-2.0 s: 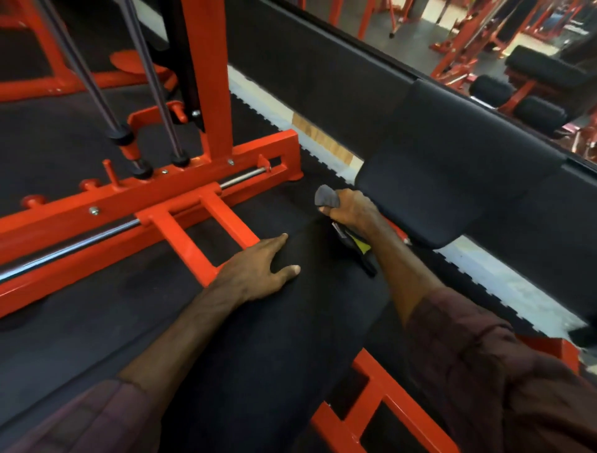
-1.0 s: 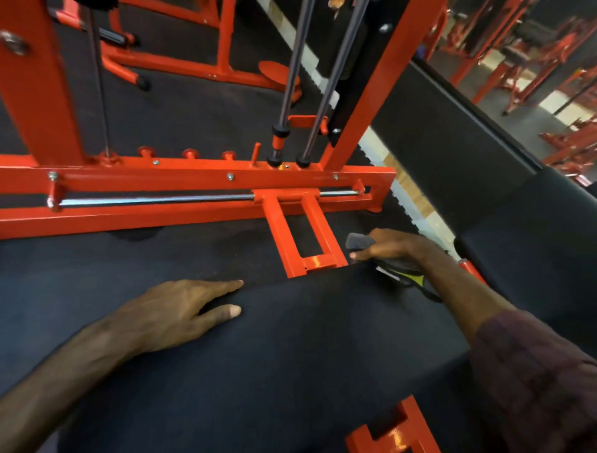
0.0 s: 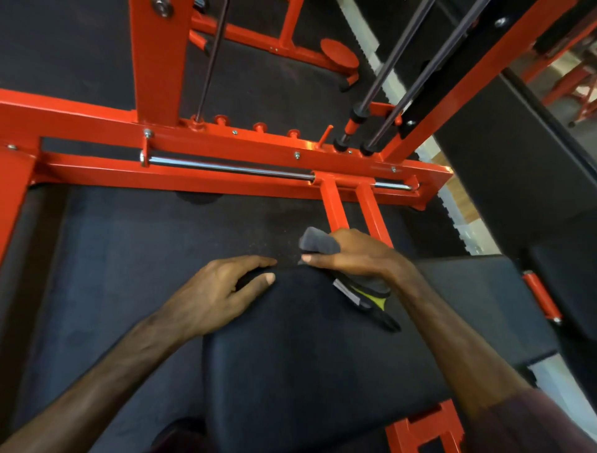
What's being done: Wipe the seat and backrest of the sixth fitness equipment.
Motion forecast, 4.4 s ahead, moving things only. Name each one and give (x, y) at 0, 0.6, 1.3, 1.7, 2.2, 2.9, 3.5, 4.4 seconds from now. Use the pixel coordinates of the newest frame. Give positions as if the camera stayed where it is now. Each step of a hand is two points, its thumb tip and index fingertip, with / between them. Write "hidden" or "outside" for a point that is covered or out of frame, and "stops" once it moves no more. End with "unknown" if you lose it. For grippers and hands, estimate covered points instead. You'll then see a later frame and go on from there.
grey cleaning cloth with yellow underside: (343, 267) (263, 273) (223, 345) (245, 397) (299, 446) (408, 441) (377, 443) (426, 416)
left hand: (272, 274)/(275, 261) (186, 266)/(212, 287) (138, 266)/(177, 278) (190, 300)/(212, 285) (232, 323)/(229, 283) (348, 310)/(342, 270) (364, 305)/(358, 271) (408, 298)/(399, 269)
right hand: (310, 258)/(320, 264) (207, 278)/(232, 269) (222, 410)/(211, 394) outside/(215, 440) outside (371, 452)/(406, 429) (342, 433)/(381, 436) (409, 405)/(433, 407)

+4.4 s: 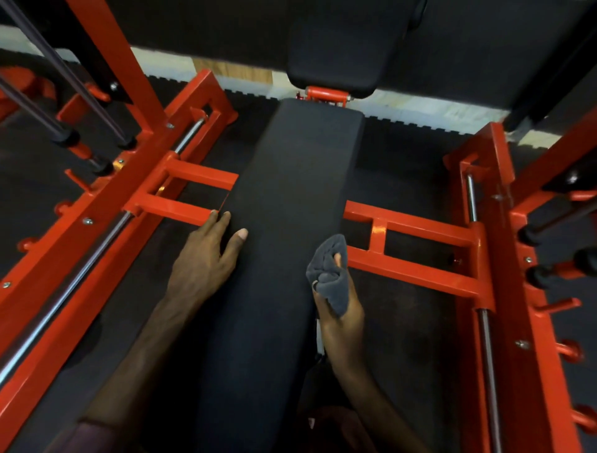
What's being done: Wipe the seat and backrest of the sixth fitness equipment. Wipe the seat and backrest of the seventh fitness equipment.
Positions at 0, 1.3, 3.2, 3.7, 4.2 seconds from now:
grey cleaning cloth with yellow underside: (329, 273) (359, 133) outside hidden hidden
left hand: (242, 232)/(226, 214) (259, 194)/(242, 180) unknown
right hand: (311, 287)/(331, 259) (345, 139)/(351, 136) unknown

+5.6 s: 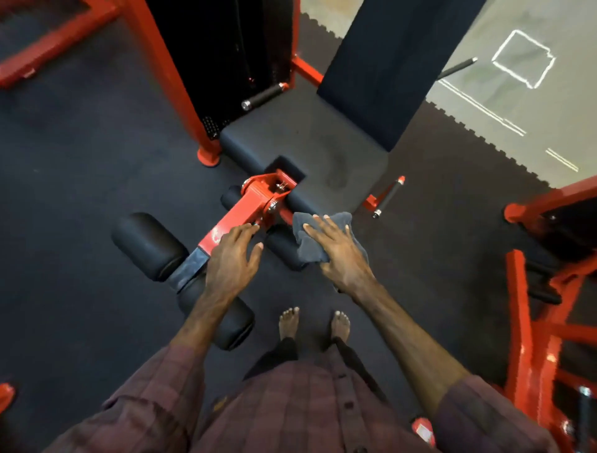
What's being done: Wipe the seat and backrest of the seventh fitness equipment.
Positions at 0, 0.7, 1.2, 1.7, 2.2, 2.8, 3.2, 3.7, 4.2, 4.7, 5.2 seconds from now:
grey cleaning cloth with yellow underside: (325, 237) (351, 179) (331, 210) (321, 202) (319, 194) (357, 193) (365, 188) (365, 187) (360, 171) (375, 155) (385, 157)
left hand: (260, 246)/(256, 231) (309, 190)/(297, 179) (295, 199)/(291, 185) (290, 199)/(287, 185) (295, 195)/(287, 185) (311, 187)/(300, 178) (315, 181)/(302, 170) (317, 175)/(304, 162) (320, 168)/(306, 155) (324, 164)/(307, 154) (325, 165)/(307, 154)
right hand: (324, 257)/(309, 223) (355, 195)/(343, 172) (333, 234)/(310, 214) (323, 223)/(301, 202) (319, 214)/(297, 192) (349, 211)/(344, 183) (358, 205)/(354, 178) (359, 201)/(351, 176) (357, 184)/(347, 163) (372, 171)/(368, 147) (378, 167)/(377, 147)

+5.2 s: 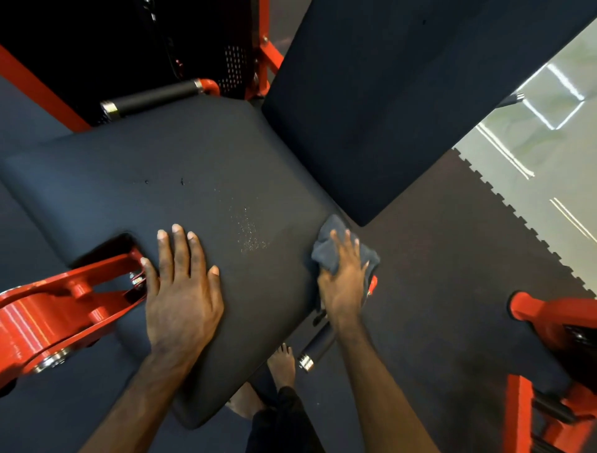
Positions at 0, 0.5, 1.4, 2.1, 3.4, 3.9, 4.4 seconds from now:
grey cleaning cloth with yellow underside: (343, 254) (332, 262) (306, 227) (315, 214) (254, 258) (219, 268) (186, 244)
left hand: (211, 268)/(184, 237) (211, 268)/(184, 237) (219, 255)/(187, 230) (217, 255)/(186, 229) (167, 283)/(153, 250) (138, 292)/(129, 261) (88, 291)/(79, 263)
right hand: (328, 272)/(335, 231) (311, 280)/(314, 237) (299, 254)/(279, 211) (304, 245)/(285, 202) (248, 292)/(219, 248) (216, 294)/(176, 254) (195, 276)/(146, 237)

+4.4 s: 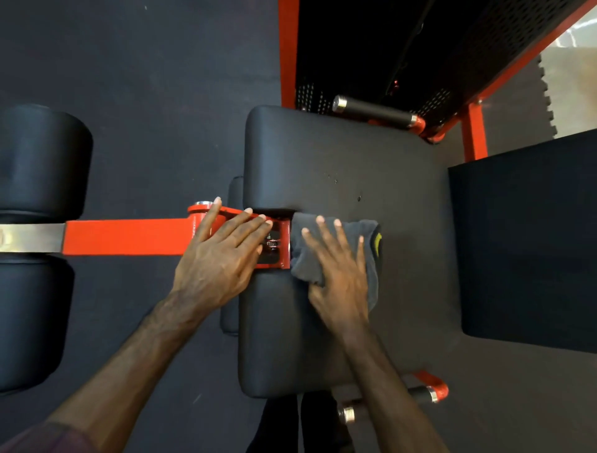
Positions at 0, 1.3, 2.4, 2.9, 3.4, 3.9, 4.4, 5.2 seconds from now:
grey cleaning cloth with yellow underside: (336, 254) (353, 225) (411, 265) (421, 256) (442, 230) (449, 195) (440, 200) (422, 184)
left hand: (254, 241)/(262, 216) (298, 251)/(292, 215) (330, 246)/(313, 211) stops
right hand: (323, 282)/(312, 228) (340, 253)/(341, 201) (389, 290)/(389, 240) (403, 273)/(407, 224) (432, 249)/(427, 208) (433, 217)/(439, 182) (419, 214)/(423, 175) (405, 208)/(406, 163)

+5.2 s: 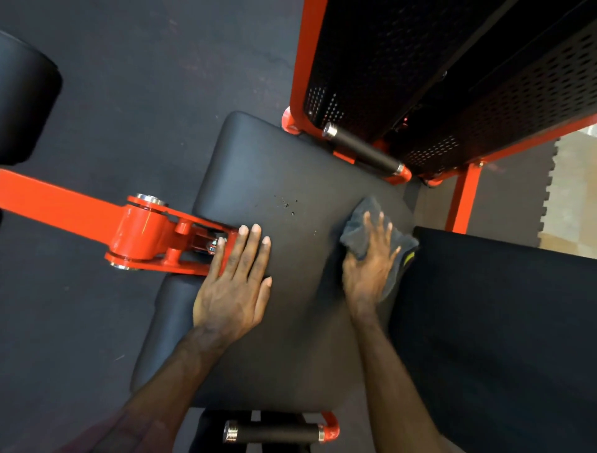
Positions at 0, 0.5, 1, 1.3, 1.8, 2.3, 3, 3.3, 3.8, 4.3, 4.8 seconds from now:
grey cleaning cloth with yellow underside: (377, 243) (340, 253) (304, 232) (319, 233) (274, 233) (251, 219) (290, 175) (262, 164) (325, 176) (387, 200) (407, 235)
left hand: (266, 276)/(260, 235) (266, 276)/(258, 236) (266, 277)/(258, 237) (256, 273)/(252, 238) (210, 260)/(201, 223) (210, 260)/(197, 222) (215, 259)/(196, 218) (225, 243)/(209, 205) (267, 217)/(264, 183) (323, 216)/(322, 186) (340, 227)/(343, 198)
right hand: (353, 259)/(370, 216) (309, 277)/(317, 227) (279, 259)/(275, 210) (286, 255)/(291, 207) (251, 254)/(246, 212) (227, 235)/(215, 191) (266, 200)/(273, 149) (251, 194)/(241, 136) (307, 200)/(309, 150) (363, 222)/(383, 184) (387, 245)/(407, 214)

